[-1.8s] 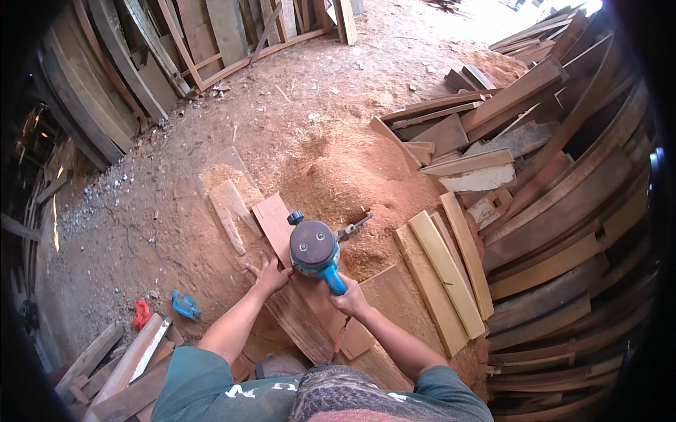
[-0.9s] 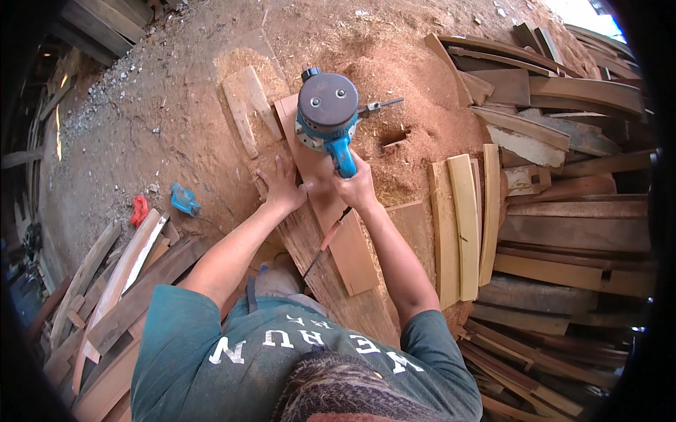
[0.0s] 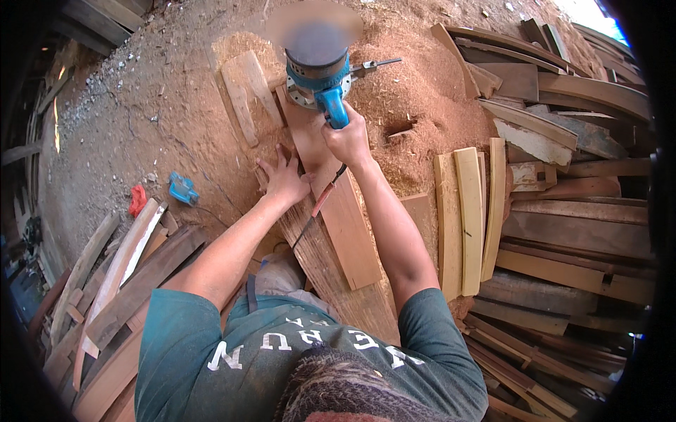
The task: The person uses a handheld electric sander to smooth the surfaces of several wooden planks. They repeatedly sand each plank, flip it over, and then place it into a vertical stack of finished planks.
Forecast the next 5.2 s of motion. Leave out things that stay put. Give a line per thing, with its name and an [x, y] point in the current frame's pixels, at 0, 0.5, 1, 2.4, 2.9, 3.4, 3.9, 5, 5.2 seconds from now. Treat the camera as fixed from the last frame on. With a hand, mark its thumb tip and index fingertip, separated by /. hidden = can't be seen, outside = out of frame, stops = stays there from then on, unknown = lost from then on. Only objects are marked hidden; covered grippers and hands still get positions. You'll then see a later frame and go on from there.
blue electric router: [318, 65] [322, 59] [381, 258] [339, 121] [331, 101] [318, 83] [324, 95] [383, 251] [378, 236]
reddish-brown wooden plank: [332, 190] [336, 189] [328, 179] [331, 194] [330, 194] [329, 190] [331, 192] [323, 179] [321, 179]
left hand: [310, 174]/[292, 152] [316, 170]/[293, 141] [308, 159]/[290, 139] [308, 164]/[289, 141] [306, 166]/[288, 140] [305, 167]/[286, 144] [308, 162]/[290, 139] [307, 158]/[284, 138] [305, 156]/[282, 137]
right hand: [328, 123]/[327, 110] [326, 106]/[329, 94] [381, 304]/[382, 293] [345, 183]/[345, 166] [332, 150]/[335, 138] [322, 122]/[324, 110] [327, 134]/[327, 116] [381, 296]/[383, 288] [378, 286]/[378, 275]

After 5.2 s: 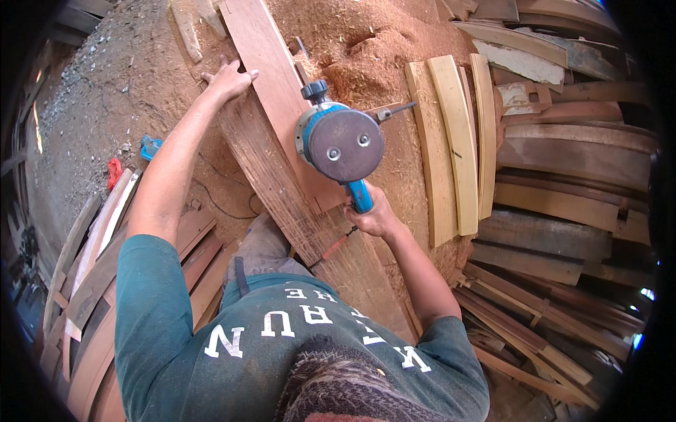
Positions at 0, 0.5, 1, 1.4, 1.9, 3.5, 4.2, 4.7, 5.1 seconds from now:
blue electric router: [342, 143] [321, 97] [283, 21] [319, 102] [369, 221] [280, 49] [365, 221] [326, 108] outside
reddish-brown wooden plank: [278, 97] [282, 116] [294, 118] [275, 105] [284, 109] [291, 124] [287, 114] [276, 90] [286, 103]
left hand: [256, 71]/[234, 60] [256, 71]/[235, 61] [264, 71]/[250, 53] [256, 70]/[238, 58] [250, 68]/[228, 55] [249, 68]/[241, 54] [248, 65]/[232, 54] [258, 76]/[238, 66] [259, 86]/[241, 66]
right hand: [348, 208]/[347, 193] [333, 171]/[333, 156] [285, 47]/[283, 31] [332, 182]/[331, 158] [372, 268]/[370, 259] [293, 87]/[293, 68] [370, 269]/[369, 259] [335, 182]/[335, 165] [276, 54]/[278, 39]

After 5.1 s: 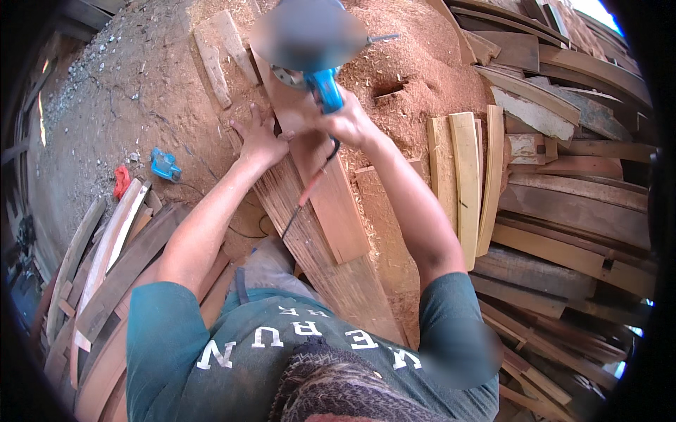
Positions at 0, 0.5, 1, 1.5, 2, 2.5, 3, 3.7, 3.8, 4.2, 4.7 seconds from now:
blue electric router: [309, 47] [321, 67] [360, 178] [300, 26] [337, 100] [394, 285] [420, 318] [415, 304] [415, 303] [420, 302] [424, 295]
reddish-brown wooden plank: [314, 153] [311, 152] [302, 129] [311, 145] [318, 164] [319, 188] [317, 235] [295, 240] [291, 235] [327, 240] [341, 212]
left hand: [288, 133]/[268, 108] [288, 137]/[266, 111] [278, 96]/[259, 73] [276, 101]/[259, 80] [281, 97]/[258, 74] [330, 154]/[302, 111] [292, 208]/[249, 196] [292, 197]/[237, 187] [276, 197]/[226, 191] [325, 188]/[277, 165] [350, 160]/[322, 130]
right hand: [315, 118]/[316, 99] [325, 146]/[325, 127] [359, 240]/[360, 229] [304, 88]/[306, 73] [334, 187]/[339, 161] [382, 332]/[388, 319] [397, 349]/[404, 339] [397, 336]/[402, 326] [398, 336]/[403, 325] [403, 336]/[408, 325] [406, 334]/[412, 322]

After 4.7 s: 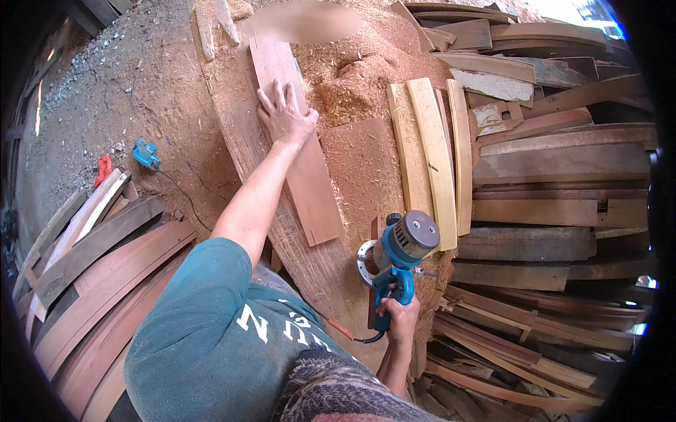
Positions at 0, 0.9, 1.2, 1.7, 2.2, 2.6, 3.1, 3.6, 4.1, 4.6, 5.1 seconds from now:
blue electric router: [401, 249] [318, 157] [323, 160] [320, 163] [328, 164] [392, 195] [388, 193] [323, 169] [333, 181] [319, 110] [299, 53]
reddish-brown wooden plank: [299, 142] [278, 95] [278, 95] [283, 104] [276, 109] [278, 116] [283, 109] [282, 102] [280, 100] [276, 94] [279, 103]
left hand: [311, 112]/[286, 83] [244, 69]/[218, 46] [238, 61]/[211, 37] [297, 69]/[277, 42] [288, 72]/[274, 47] [271, 163]/[314, 147] [281, 155]/[323, 142] [263, 81]/[246, 62] [255, 83]/[252, 65] [259, 87]/[250, 68] [259, 88]/[248, 67]
right hand: [386, 300]/[392, 287] [330, 233]/[334, 214] [331, 236]/[334, 220] [330, 236]/[335, 219] [344, 243]/[345, 222] [382, 270]/[387, 253] [379, 268]/[384, 252] [339, 242]/[342, 223] [338, 239]/[341, 227] [319, 171]/[321, 160] [302, 113]/[304, 105]

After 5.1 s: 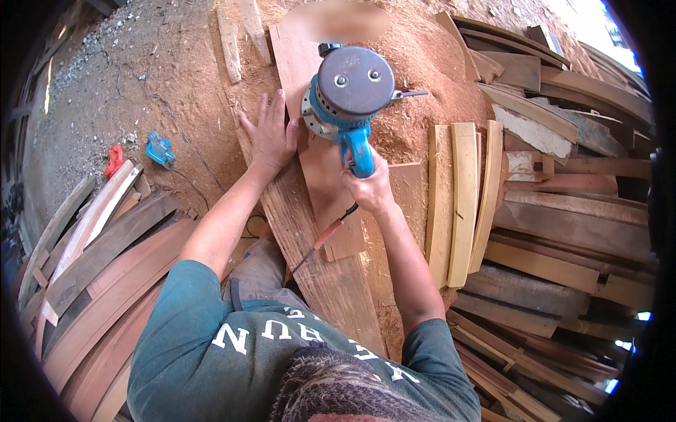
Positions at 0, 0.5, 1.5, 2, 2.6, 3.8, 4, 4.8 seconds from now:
blue electric router: [349, 93] [340, 54] [325, 20] [320, 14] [312, 2] [374, 185] [371, 164] [351, 91]
right hand: [346, 170]/[348, 161] [338, 127]/[337, 112] [322, 77]/[324, 66] [318, 63]/[320, 53] [312, 40]/[315, 33] [366, 247]/[368, 235] [362, 230]/[364, 218] [345, 169]/[348, 153]

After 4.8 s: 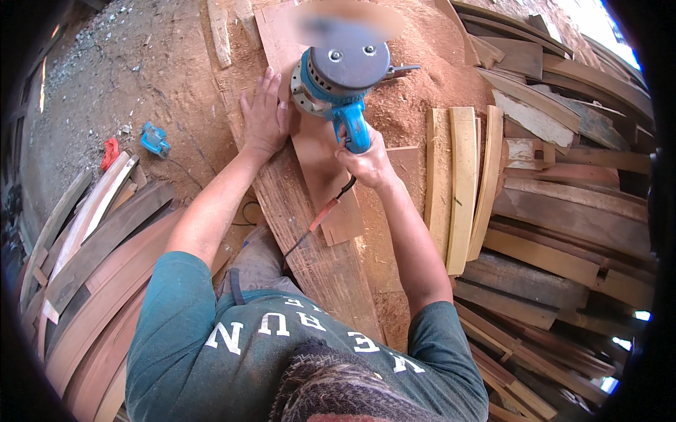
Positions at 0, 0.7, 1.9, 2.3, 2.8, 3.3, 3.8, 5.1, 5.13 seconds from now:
blue electric router: [343, 72] [306, 13] [375, 248] [375, 233] [369, 201] [337, 93] [364, 193] [340, 102] [339, 97]
reddish-brown wooden plank: [311, 131] [314, 130] [313, 141] [313, 140] [311, 138] [314, 152] [310, 142] [315, 156] [315, 155]
right hand: [338, 152]/[341, 136] [307, 56]/[311, 43] [373, 296]/[371, 287] [372, 284]/[373, 276] [364, 262]/[368, 254] [338, 173]/[342, 154] [365, 264]/[365, 244] [340, 179]/[342, 160] [336, 167]/[339, 148]

